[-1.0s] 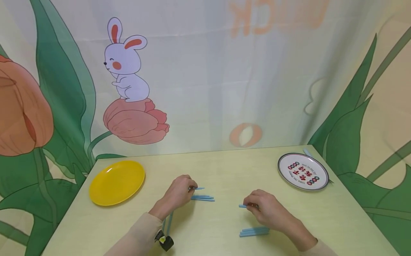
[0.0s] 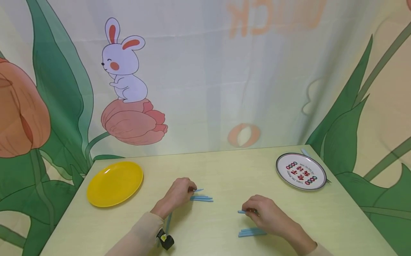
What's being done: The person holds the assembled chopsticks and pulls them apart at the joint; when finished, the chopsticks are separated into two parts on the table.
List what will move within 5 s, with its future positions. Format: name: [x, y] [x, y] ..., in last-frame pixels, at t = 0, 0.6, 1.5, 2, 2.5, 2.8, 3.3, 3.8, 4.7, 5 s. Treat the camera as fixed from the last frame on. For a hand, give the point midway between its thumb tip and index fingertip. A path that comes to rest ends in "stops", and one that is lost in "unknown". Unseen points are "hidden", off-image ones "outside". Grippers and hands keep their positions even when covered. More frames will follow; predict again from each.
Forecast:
light blue chopstick handle half: [249, 211] [250, 214] [251, 215] [251, 215] [250, 221] [249, 223] [249, 225] [249, 227] stops
left hand: [196, 186] [197, 187] [197, 189] [197, 188] [197, 188] [197, 189] [197, 189] [196, 188] [189, 191] [187, 196]
right hand: [241, 206] [242, 208] [243, 209] [243, 208] [242, 214] [242, 216] [242, 219] stops

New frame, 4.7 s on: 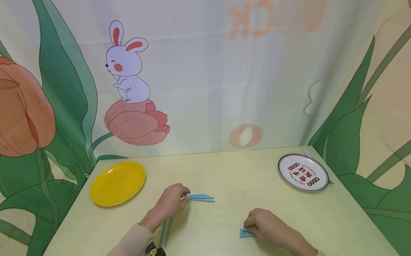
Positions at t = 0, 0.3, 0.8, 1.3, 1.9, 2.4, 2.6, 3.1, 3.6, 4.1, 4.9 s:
light blue chopstick tip half: [168, 233] [168, 233] hidden hidden [168, 229] [168, 227] [168, 227] [168, 227] [168, 223] [169, 216] [180, 202]
light blue chopstick handle half: hidden hidden [174, 204] [174, 204] [174, 205] [176, 204] [176, 204] [176, 204] [177, 201] [182, 196] [197, 185]
left hand: [191, 191] [189, 196] [182, 209] [175, 213] [174, 215] [173, 216] [173, 216] [172, 215] [173, 212] [175, 206] [184, 195]
right hand: [243, 221] [243, 222] [244, 222] [244, 222] [245, 221] [245, 220] [245, 221] [245, 221] [245, 217] [243, 211] [235, 200]

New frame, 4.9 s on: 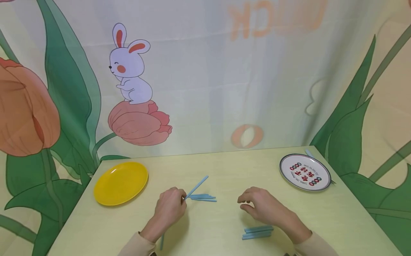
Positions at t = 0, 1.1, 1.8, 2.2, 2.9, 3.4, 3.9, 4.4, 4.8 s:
light blue chopstick tip half: [182, 201] [194, 197] [201, 195] [203, 195] [174, 190] [185, 190] [188, 189] [191, 188] [193, 188]
light blue chopstick handle half: [198, 185] [215, 190] [221, 192] [224, 194] [254, 186] [247, 195] [247, 198] [248, 200] [249, 203]
left hand: [186, 194] [196, 190] [202, 189] [204, 190] [177, 186] [188, 184] [191, 184] [194, 183] [195, 183]
right hand: [237, 200] [225, 190] [219, 190] [219, 191] [248, 182] [242, 191] [241, 193] [242, 196] [242, 198]

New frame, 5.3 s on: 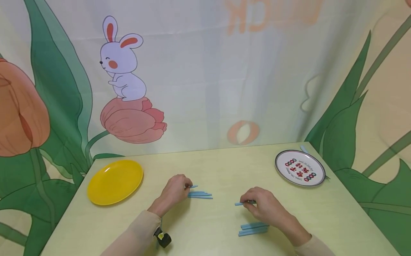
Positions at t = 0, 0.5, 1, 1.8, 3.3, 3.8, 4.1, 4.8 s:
light blue chopstick handle half: [246, 203] [248, 207] [248, 210] [249, 214] [251, 223] stops
left hand: [192, 183] [193, 184] [194, 184] [195, 185] [194, 184] [191, 185] [187, 190] [177, 202]
right hand: [239, 198] [240, 201] [241, 205] [242, 208] [243, 216] stops

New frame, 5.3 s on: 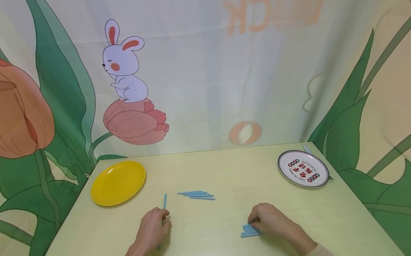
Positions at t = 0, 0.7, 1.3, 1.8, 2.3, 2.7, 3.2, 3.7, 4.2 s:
light blue chopstick tip half: [160, 239] [161, 231] [161, 230] [160, 225] [162, 217] [166, 211] [173, 203] [180, 197] [186, 193]
light blue chopstick handle half: [164, 204] [164, 206] [166, 206] [168, 200] [173, 194] [180, 190] [190, 187] [199, 185] [206, 185]
left hand: [173, 211] [169, 215] [166, 218] [165, 213] [168, 206] [172, 201] [179, 195] [184, 191] [189, 187]
right hand: [246, 218] [246, 218] [246, 218] [246, 217] [243, 207] [240, 198] [235, 192] [232, 189] [228, 187]

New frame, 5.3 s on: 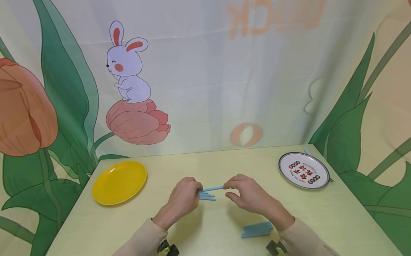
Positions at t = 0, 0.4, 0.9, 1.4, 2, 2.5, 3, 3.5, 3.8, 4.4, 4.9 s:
light blue chopstick tip half: [196, 191] [199, 191] [203, 194] [173, 187] [183, 188] [187, 188] [188, 187] stops
light blue chopstick handle half: [218, 188] [221, 189] [224, 193] [256, 186] [249, 193] [248, 197] [248, 202] [249, 207] [249, 212] [250, 217] [252, 221]
left hand: [199, 186] [202, 188] [206, 189] [178, 183] [187, 183] [190, 183] stops
right hand: [223, 187] [222, 188] [222, 189] [252, 182] [245, 188] [244, 192] [244, 196] [245, 201] [245, 205] [246, 210] [248, 212]

